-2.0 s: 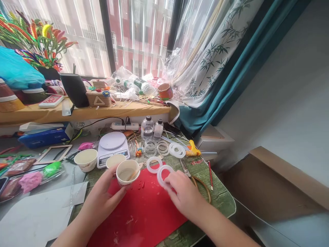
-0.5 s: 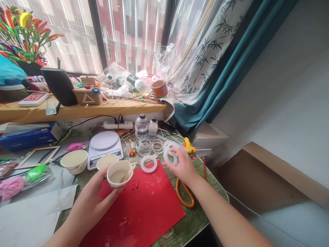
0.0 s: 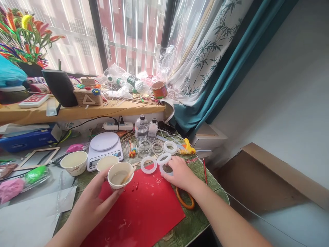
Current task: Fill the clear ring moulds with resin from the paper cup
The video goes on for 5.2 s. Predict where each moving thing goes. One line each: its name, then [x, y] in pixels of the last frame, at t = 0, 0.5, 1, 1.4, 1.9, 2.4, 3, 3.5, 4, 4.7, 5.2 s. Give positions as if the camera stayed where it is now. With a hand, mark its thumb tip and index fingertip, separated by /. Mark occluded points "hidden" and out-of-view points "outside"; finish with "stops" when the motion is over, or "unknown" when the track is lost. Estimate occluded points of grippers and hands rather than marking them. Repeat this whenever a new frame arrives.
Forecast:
white paper cup of resin: [121, 176] [120, 177] [120, 176] [120, 177] [121, 177] [120, 177] [120, 176] [123, 178] [126, 180] [132, 188] [131, 188]
wooden stir stick: [126, 178] [127, 177] [127, 177] [127, 177] [127, 177] [127, 177] [127, 176] [129, 178] [132, 181] [139, 182] [143, 177]
translucent ring mould: [167, 169] [168, 168] [168, 168] [168, 161] [169, 162] [167, 166] [168, 159] [152, 185] [152, 193] stops
translucent ring mould: [164, 158] [169, 147] [171, 146] stops
left hand: [119, 185]/[117, 168] [119, 185]/[117, 169] [119, 186]/[117, 168] [119, 186]/[117, 169] [119, 187]/[116, 168] [120, 186]/[118, 169] [118, 185]/[118, 168] [122, 187]/[120, 169] [123, 189]/[123, 171] [125, 197]/[131, 178] [128, 198]/[132, 178]
right hand: [163, 173]/[165, 169] [173, 147]/[170, 150] [167, 169]/[165, 159] [165, 170]/[164, 160] [165, 170]/[164, 161] [165, 172]/[166, 163] [170, 158]/[167, 166] [156, 175]/[155, 187] [157, 181]/[154, 182] [144, 178]/[151, 183] [150, 171]/[157, 180]

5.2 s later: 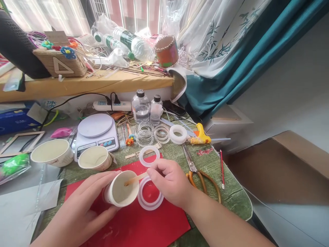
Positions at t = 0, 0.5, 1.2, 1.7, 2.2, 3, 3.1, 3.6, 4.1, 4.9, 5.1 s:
white paper cup of resin: [122, 189] [117, 183] [121, 184] [122, 185] [115, 179] [120, 184] [119, 182] [114, 179] [118, 181] [120, 184] [120, 184]
wooden stir stick: [136, 179] [138, 176] [134, 174] [134, 173] [142, 167] [135, 177] [142, 173] [142, 172] [149, 189] stops
left hand: [119, 200]/[123, 176] [114, 195]/[116, 173] [116, 193]/[117, 172] [119, 196]/[120, 174] [112, 192]/[111, 169] [118, 193]/[118, 174] [117, 192]/[117, 173] [110, 191]/[109, 168] [115, 192]/[115, 171] [115, 195]/[116, 174] [115, 196]/[115, 174]
right hand: [147, 172]/[156, 183] [147, 167]/[156, 179] [147, 165]/[154, 177] [147, 164]/[154, 175] [153, 159]/[160, 169] [145, 166]/[156, 176] [149, 163]/[159, 173] [153, 162]/[161, 172] [157, 175]/[171, 187] [158, 181]/[169, 190] [159, 182]/[169, 190]

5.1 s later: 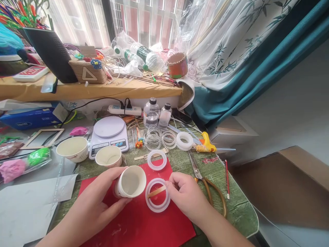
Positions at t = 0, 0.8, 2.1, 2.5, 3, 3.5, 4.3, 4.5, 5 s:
white paper cup of resin: [131, 183] [131, 183] [132, 186] [134, 190] stops
left hand: [126, 193]/[127, 173] [124, 194]/[127, 173] [125, 195]/[131, 175] [125, 200]/[133, 178] [126, 201]/[134, 179] stops

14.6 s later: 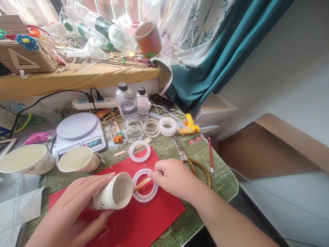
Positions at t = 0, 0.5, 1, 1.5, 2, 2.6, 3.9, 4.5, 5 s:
white paper cup of resin: [114, 191] [114, 192] [114, 191] [114, 192] [114, 191] [114, 192] [114, 196] [114, 198] [114, 199]

